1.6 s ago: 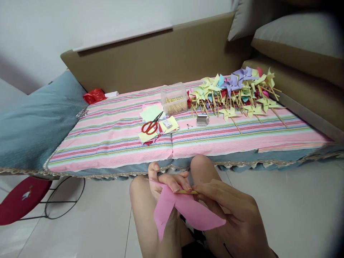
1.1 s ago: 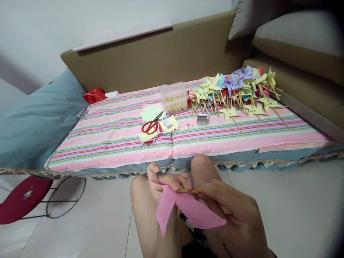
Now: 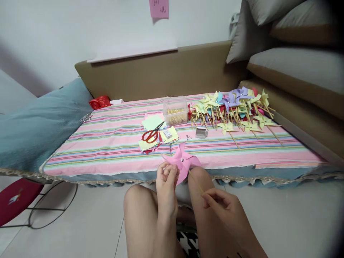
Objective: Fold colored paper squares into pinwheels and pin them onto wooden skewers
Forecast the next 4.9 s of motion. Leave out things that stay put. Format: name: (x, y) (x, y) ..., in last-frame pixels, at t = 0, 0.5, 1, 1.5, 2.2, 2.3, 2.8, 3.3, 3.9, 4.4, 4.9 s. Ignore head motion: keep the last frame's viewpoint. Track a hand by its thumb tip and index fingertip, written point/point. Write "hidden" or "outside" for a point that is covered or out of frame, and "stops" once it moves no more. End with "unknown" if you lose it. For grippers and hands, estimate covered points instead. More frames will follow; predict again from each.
pink paper pinwheel on a wooden skewer: (182, 162) (193, 158) (197, 158) (200, 157) (199, 158) (199, 158) (196, 160) (201, 157) (272, 129) (269, 121) (265, 117)
left hand: (175, 165)/(171, 163) (194, 163)/(181, 160) (195, 160)/(182, 156) (205, 163)/(189, 158) (202, 158)/(196, 154) (202, 158)/(199, 155) (201, 159)/(200, 160) (206, 155)/(204, 154) (206, 173)/(207, 168) unknown
right hand: (203, 193)/(205, 206) (213, 186)/(213, 196) (222, 184)/(222, 193) (222, 185)/(222, 194) (224, 187)/(223, 195) (223, 187)/(223, 197) (222, 189)/(222, 200) (222, 184)/(221, 193) (284, 145)/(283, 153) (277, 132)/(275, 137) (286, 132)/(280, 137)

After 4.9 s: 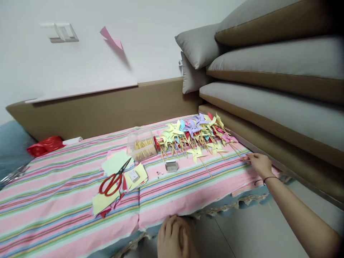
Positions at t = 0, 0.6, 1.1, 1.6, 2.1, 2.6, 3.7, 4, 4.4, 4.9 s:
yellow paper square with diagonal cuts: (138, 176) (138, 176) (138, 177) (140, 166) (143, 163) (137, 169) (131, 170) (133, 169) (133, 176) (136, 176)
small white labeled box: (133, 176) (133, 176) (133, 178) (125, 177) (137, 178) hidden hidden hidden hidden hidden
left hand: (180, 230)/(183, 222) (140, 198)/(145, 191) (138, 182)/(133, 177) (130, 177)/(127, 176) (142, 184)/(134, 172) (120, 169)/(137, 169) (131, 171)/(132, 168) (122, 169)/(130, 168) (133, 176)/(135, 174) (138, 175)/(140, 174)
right hand: (248, 153)/(246, 158) (160, 181)/(159, 180) (145, 178)/(145, 175) (147, 167)/(150, 167) (149, 165)/(152, 164) (145, 168)/(148, 168) (140, 176)/(137, 174) (143, 174)/(143, 172) (140, 180)/(141, 178) (140, 175)/(145, 175)

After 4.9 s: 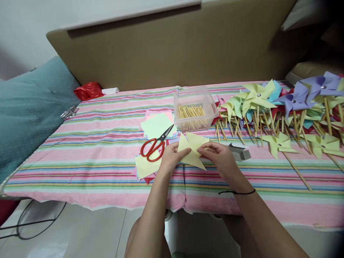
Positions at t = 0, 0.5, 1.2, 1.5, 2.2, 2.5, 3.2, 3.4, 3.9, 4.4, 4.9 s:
yellow paper square with diagonal cuts: (192, 149) (194, 150) (193, 145) (194, 147) (193, 166) (195, 162) (195, 162) (195, 162) (194, 160) (195, 159) (193, 152)
left hand: (194, 149)/(193, 147) (195, 149)/(193, 145) (194, 145)/(190, 140) (190, 141)/(190, 140) (190, 151)/(188, 148) (191, 149)/(192, 151) (195, 156)/(192, 154) (195, 157)/(192, 154) (195, 157)/(190, 153) (192, 150)/(188, 146) (194, 148)/(182, 139)
right hand: (199, 149)/(202, 150) (197, 150)/(202, 151) (196, 145)/(207, 136) (198, 146)/(209, 135) (194, 164)/(196, 145) (195, 158)/(200, 142) (196, 158)/(199, 141) (195, 158)/(199, 141) (195, 156)/(200, 141) (196, 154)/(200, 140) (196, 148)/(204, 135)

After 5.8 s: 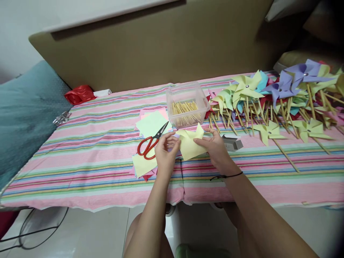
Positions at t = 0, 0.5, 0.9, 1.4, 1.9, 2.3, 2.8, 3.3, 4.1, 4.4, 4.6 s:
yellow paper square with diagonal cuts: (191, 142) (191, 140) (190, 142) (188, 142) (187, 141) (187, 142) (187, 142) (187, 142) (176, 139) stops
left hand: (181, 140)/(177, 134) (187, 141)/(186, 140) (189, 142)/(181, 141) (188, 141)/(179, 141) (186, 140)/(178, 141) (187, 141)/(178, 142) (186, 140)/(174, 142) (187, 141)/(174, 141) (175, 138)/(169, 136) stops
right hand: (193, 138)/(204, 130) (193, 138)/(203, 129) (191, 139)/(202, 128) (190, 139)/(201, 129) (189, 140)/(201, 129) (188, 140)/(201, 129) (189, 139)/(200, 129) (189, 140)/(201, 128) (198, 133)/(199, 119) (183, 152)/(178, 148) (181, 151)/(179, 148)

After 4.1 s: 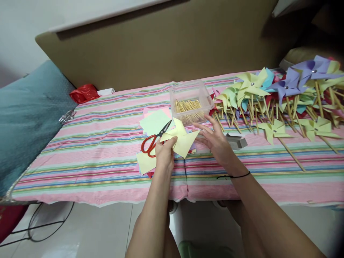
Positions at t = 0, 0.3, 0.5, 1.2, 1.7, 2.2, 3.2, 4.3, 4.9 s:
yellow paper square with diagonal cuts: (180, 137) (178, 136) (179, 136) (186, 137) (188, 135) (190, 135) (190, 135) (172, 136) (185, 139)
left hand: (179, 136)/(172, 134) (177, 135)/(174, 133) (179, 135)/(174, 134) (186, 136)/(169, 135) (188, 136)/(172, 137) (189, 137)/(171, 135) (189, 137)/(174, 137) (171, 137)/(155, 134) (183, 140)/(166, 137)
right hand: (203, 130)/(203, 116) (187, 149)/(182, 145) (185, 148)/(184, 145) (190, 138)/(193, 138) (191, 137)/(205, 127) (193, 136)/(207, 126) (193, 137)/(206, 127) (214, 145)/(214, 148) (208, 138)/(208, 141)

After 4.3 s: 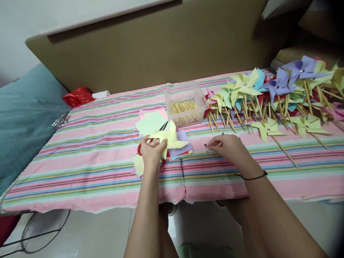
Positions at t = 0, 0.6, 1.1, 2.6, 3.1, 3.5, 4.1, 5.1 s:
yellow paper square with diagonal cuts: (168, 138) (181, 141) (182, 139) (183, 137) (183, 137) (183, 137) (183, 136) (186, 139)
small metal pin: (206, 145) (203, 141) (184, 144) stops
left hand: (167, 139)/(151, 136) (179, 142)/(162, 139) (183, 141)/(165, 139) (185, 140)/(166, 138) stops
right hand: (210, 145)/(210, 148) (204, 139)/(204, 142) (187, 145)/(186, 145) (189, 141)/(189, 143) (189, 141)/(189, 143) (190, 141)/(189, 143) (189, 142)/(189, 144) (187, 142)/(197, 125)

